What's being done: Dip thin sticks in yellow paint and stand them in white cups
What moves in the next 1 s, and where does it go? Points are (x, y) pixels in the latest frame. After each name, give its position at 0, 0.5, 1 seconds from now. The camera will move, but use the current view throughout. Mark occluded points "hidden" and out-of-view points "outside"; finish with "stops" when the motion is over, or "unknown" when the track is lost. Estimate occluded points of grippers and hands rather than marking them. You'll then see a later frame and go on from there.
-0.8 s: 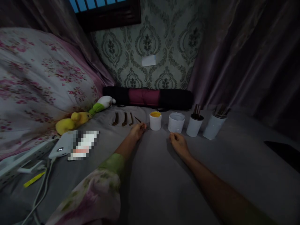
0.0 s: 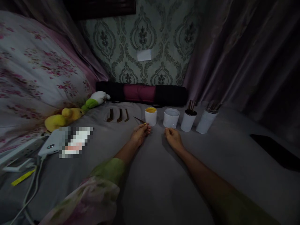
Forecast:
thin brown stick: (141, 121) (139, 116) (148, 114)

